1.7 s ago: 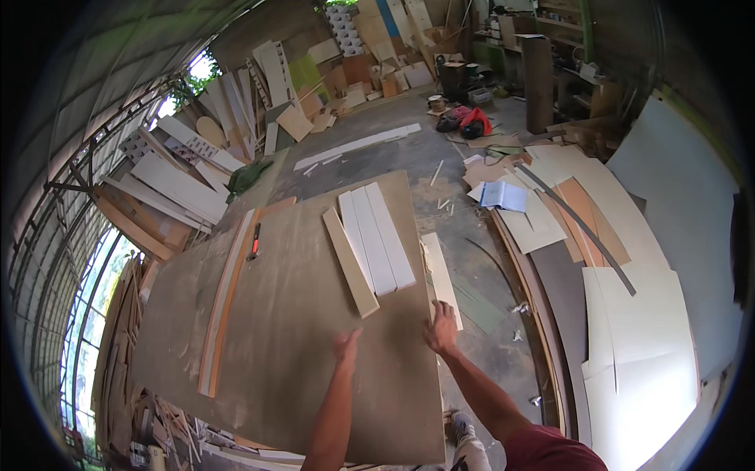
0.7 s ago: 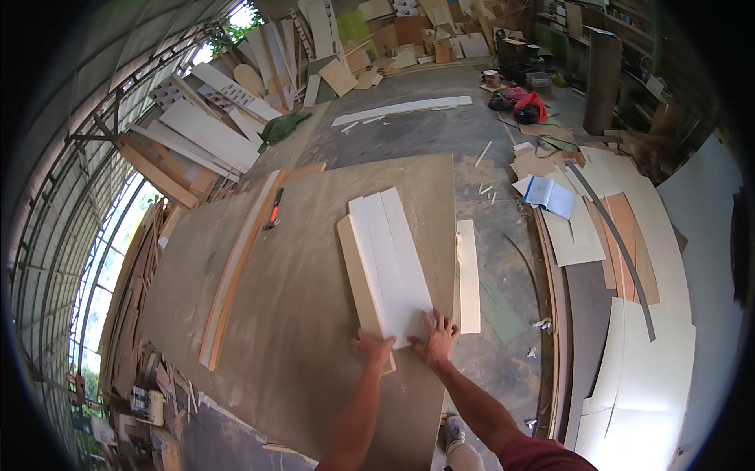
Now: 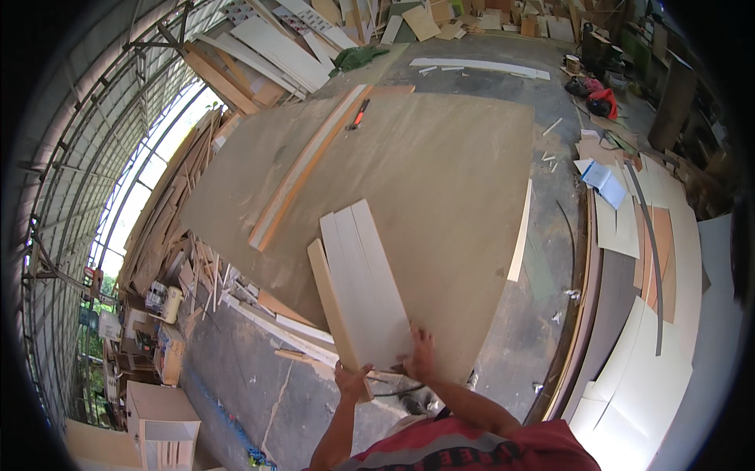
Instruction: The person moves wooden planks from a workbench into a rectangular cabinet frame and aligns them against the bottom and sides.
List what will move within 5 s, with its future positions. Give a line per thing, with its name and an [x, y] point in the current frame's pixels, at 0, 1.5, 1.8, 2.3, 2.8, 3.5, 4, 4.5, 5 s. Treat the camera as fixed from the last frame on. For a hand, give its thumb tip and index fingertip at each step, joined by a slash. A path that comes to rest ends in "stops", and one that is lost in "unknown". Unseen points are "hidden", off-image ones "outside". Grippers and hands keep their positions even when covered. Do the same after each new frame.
white-faced plywood plank: [362, 286] [370, 265] [375, 265] [373, 261] [375, 270] [324, 291] [230, 414] outside outside
white-faced plywood plank: [383, 278] [387, 249] [392, 249] [392, 253] [395, 264] [345, 284] [241, 406] outside outside
tan plywood plank: [334, 316] [330, 283] stops
left hand: [372, 366]/[343, 359] [366, 315]/[336, 310] [381, 311]/[352, 302] [416, 306]/[383, 308] [417, 320]/[386, 309] [382, 362]/[357, 345] [319, 445]/[293, 438] outside outside
right hand: [401, 356]/[413, 325] [420, 329]/[413, 298] [423, 329]/[415, 298] [421, 332]/[433, 285] [415, 309]/[425, 302] [377, 345]/[392, 339] [305, 430]/[308, 412] outside outside

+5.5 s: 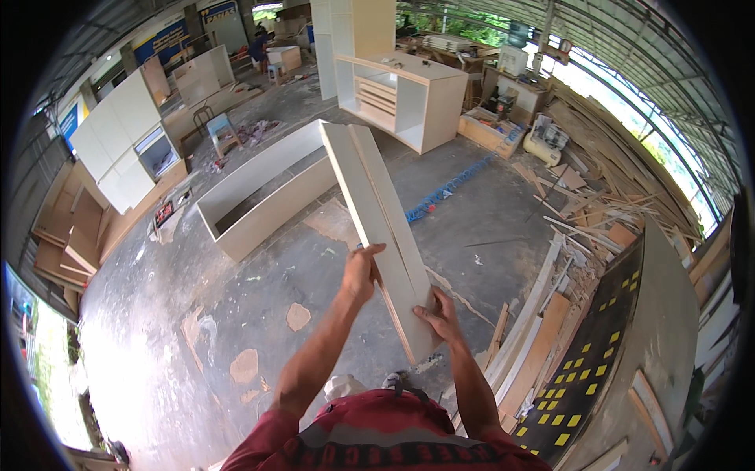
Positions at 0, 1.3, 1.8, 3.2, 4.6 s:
white-faced plywood plank: [369, 235] [375, 162] [386, 145] [365, 129] [369, 133]
white-faced plywood plank: [394, 224] [388, 150] [398, 133] [383, 121] [376, 148]
left hand: [380, 245]/[386, 249] [389, 156]/[384, 160] [405, 146]/[398, 145] [385, 140]/[382, 135] [352, 154]/[357, 146]
right hand: [415, 309]/[419, 292] [435, 204]/[445, 185] [424, 147]/[432, 151] [398, 130]/[400, 128] [397, 137]/[396, 140]

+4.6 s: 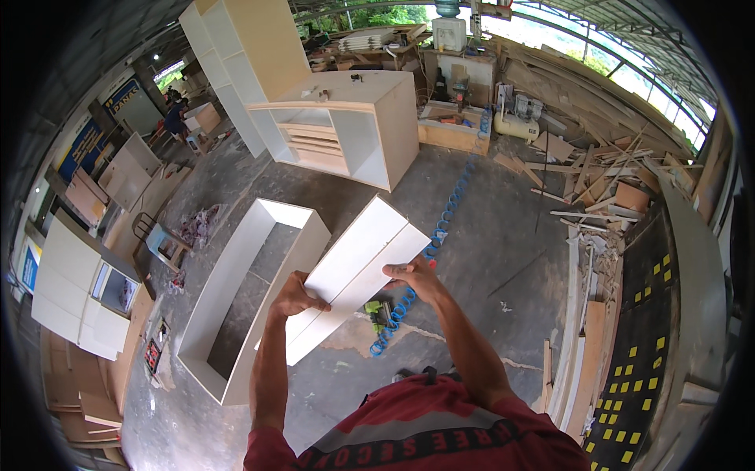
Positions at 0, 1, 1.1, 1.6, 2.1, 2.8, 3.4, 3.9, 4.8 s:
white-faced plywood plank: [336, 268] [324, 278] [324, 278] [323, 277] [303, 269] [303, 249] [282, 213] [268, 207] [266, 186]
white-faced plywood plank: [357, 291] [335, 307] [335, 306] [332, 305] [322, 289] [326, 255] [298, 221] [284, 213] [287, 180]
left hand: [328, 312]/[327, 287] [307, 311]/[320, 287] [305, 308]/[317, 287] [307, 304]/[322, 284] [298, 299]/[301, 281] [304, 276]/[299, 262] [279, 236]/[275, 222] [266, 225]/[264, 213] [275, 197]/[270, 192]
right hand: [384, 267]/[382, 263] [363, 300]/[363, 291] [362, 300]/[363, 290] [359, 299]/[362, 290] [337, 277]/[334, 278] [341, 250]/[335, 250] [309, 219]/[306, 217] [290, 215]/[290, 211] [286, 182]/[287, 179]

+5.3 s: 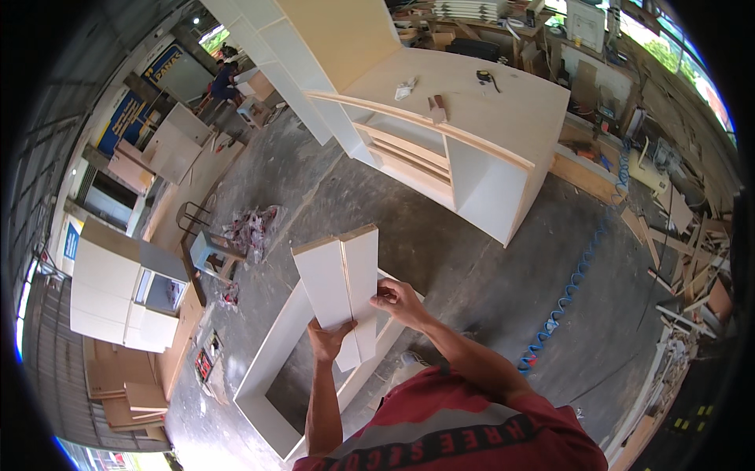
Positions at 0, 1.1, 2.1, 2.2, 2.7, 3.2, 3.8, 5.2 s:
white-faced plywood plank: [328, 299] [274, 292] [267, 343] [270, 342] [282, 297] [276, 274] [291, 291] [290, 279]
white-faced plywood plank: [362, 288] [294, 268] [342, 188] [340, 199] [308, 252] [279, 244] [294, 269] [314, 265]
left hand: [355, 322]/[345, 311] [301, 305]/[292, 300] [251, 365]/[255, 355] [258, 366]/[261, 356] [273, 323]/[275, 312] [295, 295]/[300, 293] [316, 331]/[302, 339] [315, 313]/[307, 322]
right hand: [372, 300]/[370, 291] [306, 290]/[305, 275] [339, 194]/[347, 191] [338, 191]/[343, 193] [299, 231]/[293, 243] [271, 229]/[270, 245] [282, 252]/[285, 268] [303, 235]/[306, 243]

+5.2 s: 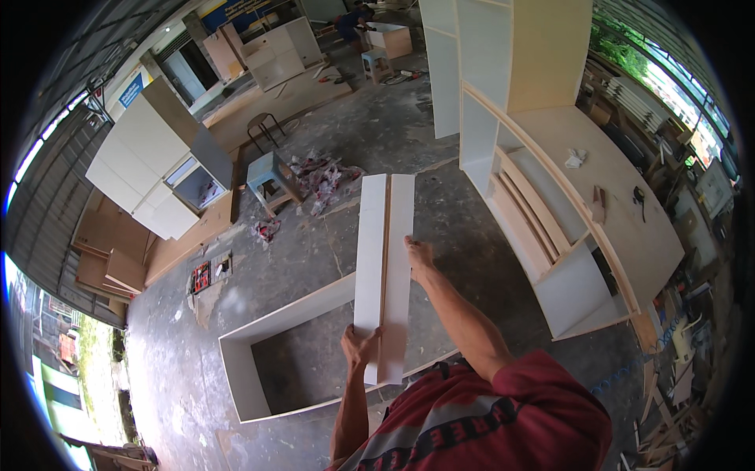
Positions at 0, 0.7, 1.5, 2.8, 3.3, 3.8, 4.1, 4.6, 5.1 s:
white-faced plywood plank: [369, 277] [285, 338] [329, 387] [327, 410] [337, 409] [338, 403] [341, 403] [340, 396] [336, 386]
white-faced plywood plank: [399, 273] [416, 295] [421, 313] [394, 336] [393, 334] [395, 335] [400, 332] [393, 330] [393, 331]
left hand: [381, 329]/[362, 329] [318, 364]/[318, 368] [366, 417]/[369, 419] [371, 437]/[372, 439] [376, 433]/[379, 436] [376, 429]/[383, 423] [377, 430]/[384, 423] [373, 428]/[383, 421] [375, 421]/[381, 413]
right hand: [404, 237]/[403, 247] [425, 284]/[426, 288] [425, 311]/[428, 313] [387, 324]/[394, 305] [393, 344]/[399, 324] [393, 341]/[400, 323] [402, 341]/[399, 322] [392, 340]/[395, 323] [388, 338]/[394, 324]

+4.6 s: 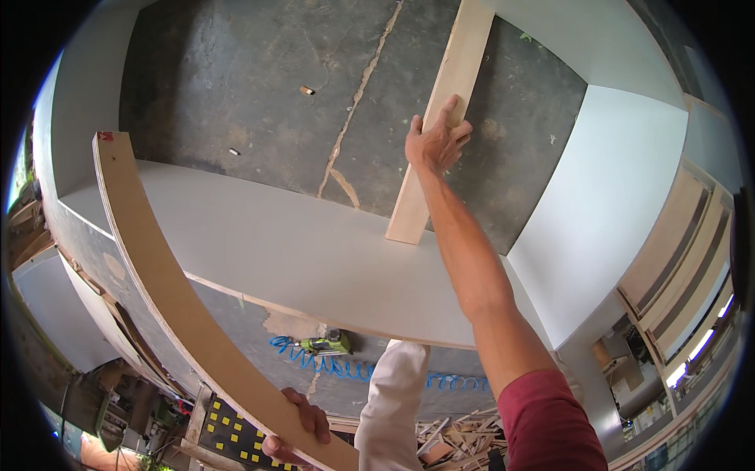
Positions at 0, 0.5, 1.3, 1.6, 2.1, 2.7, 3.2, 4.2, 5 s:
white-faced plywood plank: [186, 318] [172, 276] [520, 167] [545, 174] [526, 157] [516, 155] [511, 148] [532, 154] [634, 211]
left hand: [268, 436]/[292, 394] [280, 443]/[296, 392] [490, 293]/[444, 259] [505, 257]/[483, 231] [477, 240]/[465, 218] [432, 296]/[420, 283] [423, 295]/[415, 283] [431, 297]/[418, 287] [437, 298]/[423, 289]
right hand: [418, 121]/[457, 99] [411, 106]/[450, 96] [523, 215]/[501, 202] [544, 204]/[540, 179] [524, 184]/[526, 162] [520, 172]/[524, 161] [497, 154]/[507, 158] [532, 174]/[513, 180] [583, 168]/[580, 150]

